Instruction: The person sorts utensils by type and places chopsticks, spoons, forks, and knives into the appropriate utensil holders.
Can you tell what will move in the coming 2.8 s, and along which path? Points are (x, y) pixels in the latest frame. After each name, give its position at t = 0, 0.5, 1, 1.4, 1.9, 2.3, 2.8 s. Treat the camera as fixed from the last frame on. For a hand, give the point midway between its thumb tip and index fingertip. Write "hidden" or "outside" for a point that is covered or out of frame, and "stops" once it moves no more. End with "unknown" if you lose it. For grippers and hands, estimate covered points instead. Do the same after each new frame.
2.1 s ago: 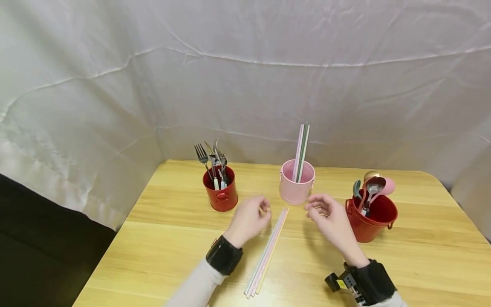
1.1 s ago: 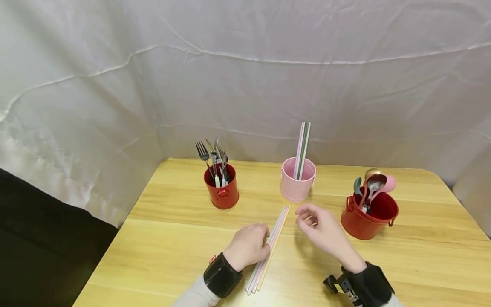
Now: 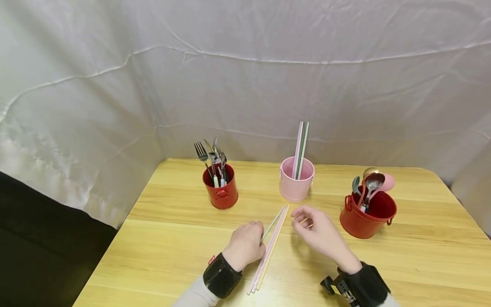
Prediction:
pale green chopstick: (261, 240) (256, 239) (257, 231) (259, 225) (263, 213) (268, 188) hidden
left hand: (262, 241) (257, 240) (258, 233) (261, 227) (264, 216) (268, 194) unknown
right hand: (293, 220) (293, 221) (295, 219) (299, 216) (302, 212) (308, 197) unknown

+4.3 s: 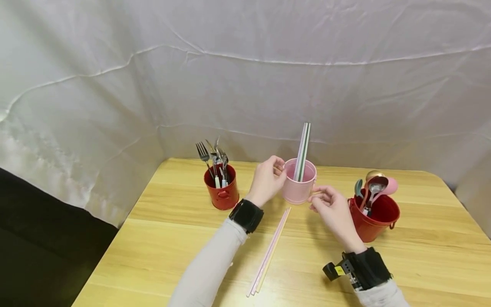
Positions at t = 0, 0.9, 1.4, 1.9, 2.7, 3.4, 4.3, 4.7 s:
pale peach-pink chopstick: (267, 252) (267, 252) (267, 252) (267, 250) (259, 242) (256, 240) (263, 212) (267, 195)
left hand: (286, 168) (271, 226) (272, 240) (271, 244) (262, 240) (258, 242) (265, 215) (269, 200)
right hand: (314, 194) (303, 217) (300, 221) (299, 222) (295, 225) (294, 225) (308, 214) (311, 209)

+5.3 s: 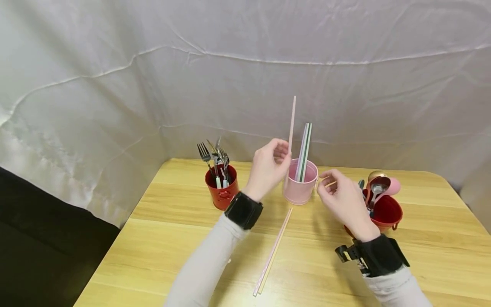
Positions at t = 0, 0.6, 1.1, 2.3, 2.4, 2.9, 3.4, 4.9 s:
pale peach-pink chopstick: (291, 143) (299, 142) (301, 157) stops
pink chopstick: (272, 252) (272, 252) (272, 252) (272, 252) (272, 252) (272, 252) (270, 251) (260, 228)
left hand: (290, 152) (299, 147) (289, 163) (273, 240) (273, 242) (273, 247) (272, 247) (263, 230)
right hand: (323, 181) (320, 180) (316, 193) (307, 219) stops

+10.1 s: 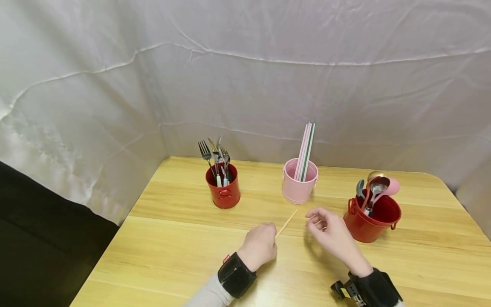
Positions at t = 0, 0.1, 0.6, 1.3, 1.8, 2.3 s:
yellow chopstick: (272, 241) (272, 241) (269, 242) (270, 227) (277, 210) hidden
left hand: (274, 241) (273, 241) (271, 244) (273, 229) (277, 214) unknown

